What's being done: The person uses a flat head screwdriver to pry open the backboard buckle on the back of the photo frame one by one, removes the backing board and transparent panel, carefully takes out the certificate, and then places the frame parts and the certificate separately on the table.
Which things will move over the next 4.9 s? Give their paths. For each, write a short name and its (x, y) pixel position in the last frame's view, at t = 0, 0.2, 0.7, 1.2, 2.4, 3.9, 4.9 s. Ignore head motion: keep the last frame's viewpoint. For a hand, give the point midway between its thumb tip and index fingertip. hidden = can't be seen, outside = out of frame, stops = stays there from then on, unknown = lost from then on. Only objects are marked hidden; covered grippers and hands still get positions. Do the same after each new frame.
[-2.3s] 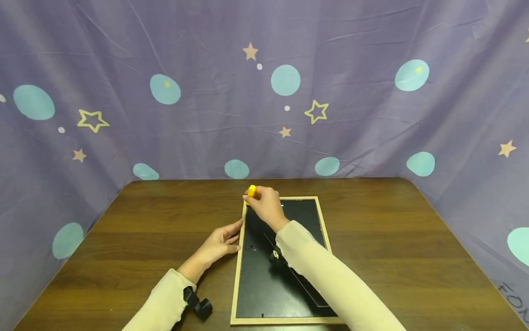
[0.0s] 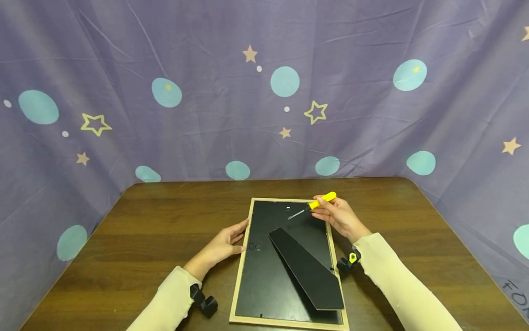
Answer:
wooden photo frame with black backing: (288, 255) (290, 257) (293, 260) (293, 260) (293, 254) (296, 253) (305, 249)
yellow-handled flat head screwdriver: (315, 204) (318, 207) (322, 209) (323, 204) (340, 219) (328, 220) (279, 212)
left hand: (241, 234) (246, 231) (246, 238) (235, 273) (225, 257) (230, 225) (241, 221)
right hand: (310, 200) (313, 202) (318, 203) (319, 200) (335, 213) (323, 215) (274, 206)

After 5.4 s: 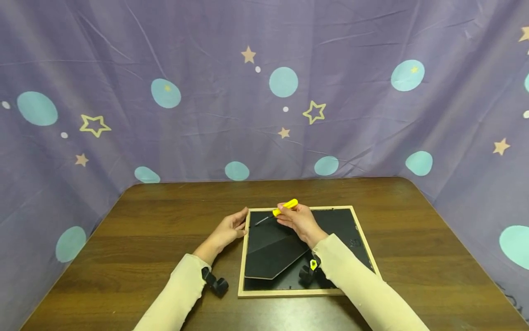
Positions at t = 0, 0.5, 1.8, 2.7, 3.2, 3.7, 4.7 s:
yellow-handled flat head screwdriver: (278, 211) (274, 214) (273, 217) (269, 214) (265, 212) (262, 210) (251, 206)
right hand: (273, 206) (269, 210) (268, 213) (262, 209) (256, 209) (252, 206) (239, 203)

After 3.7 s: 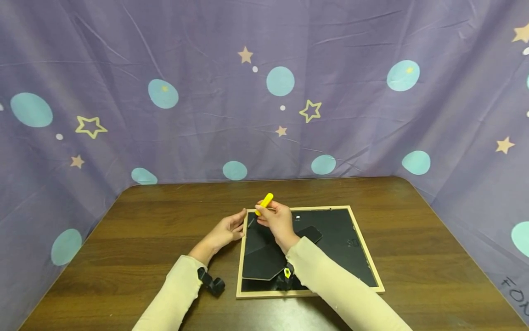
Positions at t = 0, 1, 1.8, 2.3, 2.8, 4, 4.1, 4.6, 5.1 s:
yellow-handled flat head screwdriver: (260, 209) (250, 205) (251, 205) (255, 206) (259, 207) (253, 203) (251, 204) (242, 206) (250, 203)
right hand: (250, 205) (238, 201) (240, 201) (244, 203) (249, 203) (241, 200) (239, 201) (230, 205) (239, 202)

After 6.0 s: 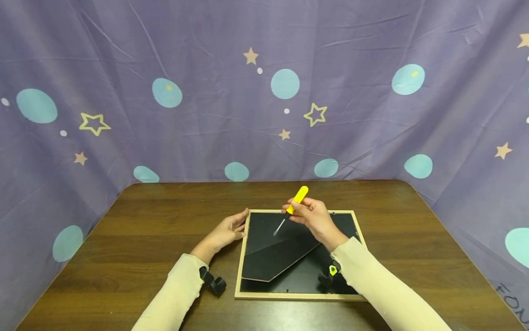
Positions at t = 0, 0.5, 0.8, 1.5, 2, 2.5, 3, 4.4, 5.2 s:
wooden photo frame with black backing: (305, 251) (305, 252) (306, 252) (306, 252) (307, 254) (305, 259) (306, 261) (309, 267) (305, 271)
yellow-handled flat head screwdriver: (293, 208) (315, 214) (322, 211) (321, 214) (322, 214) (308, 218) (309, 218) (298, 216) (286, 230)
left hand: (240, 222) (243, 219) (244, 228) (239, 256) (239, 240) (249, 218) (230, 220) (253, 235) (254, 232)
right hand: (283, 205) (305, 210) (314, 207) (314, 210) (313, 211) (299, 214) (299, 215) (291, 210) (282, 226)

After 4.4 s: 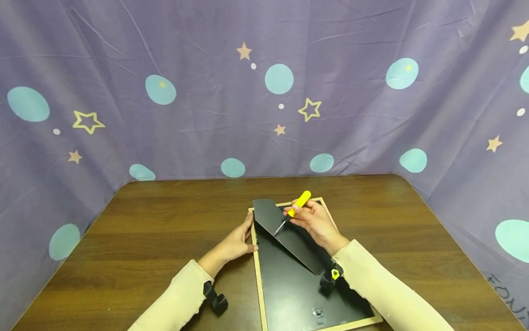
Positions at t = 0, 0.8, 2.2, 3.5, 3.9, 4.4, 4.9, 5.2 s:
yellow-handled flat head screwdriver: (293, 211) (282, 225) (284, 227) (281, 225) (278, 224) (272, 220) (261, 217) (256, 216)
right hand: (286, 206) (277, 221) (279, 227) (273, 221) (271, 220) (263, 217) (251, 217) (246, 217)

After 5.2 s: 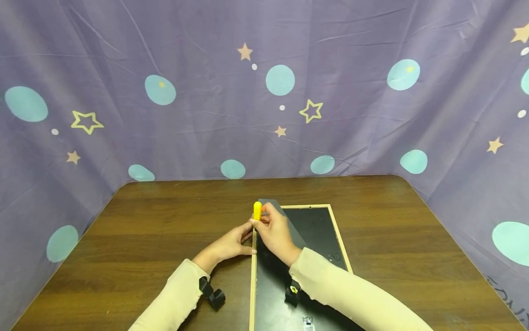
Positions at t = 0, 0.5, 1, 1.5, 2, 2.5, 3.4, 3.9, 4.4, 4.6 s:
yellow-handled flat head screwdriver: (257, 217) (250, 217) (259, 217) (267, 219) (284, 212) (325, 209) (392, 230) (405, 256) (400, 269) (399, 273)
right hand: (247, 218) (242, 219) (248, 219) (257, 218) (276, 209) (315, 207) (383, 233) (397, 257) (398, 268) (399, 270)

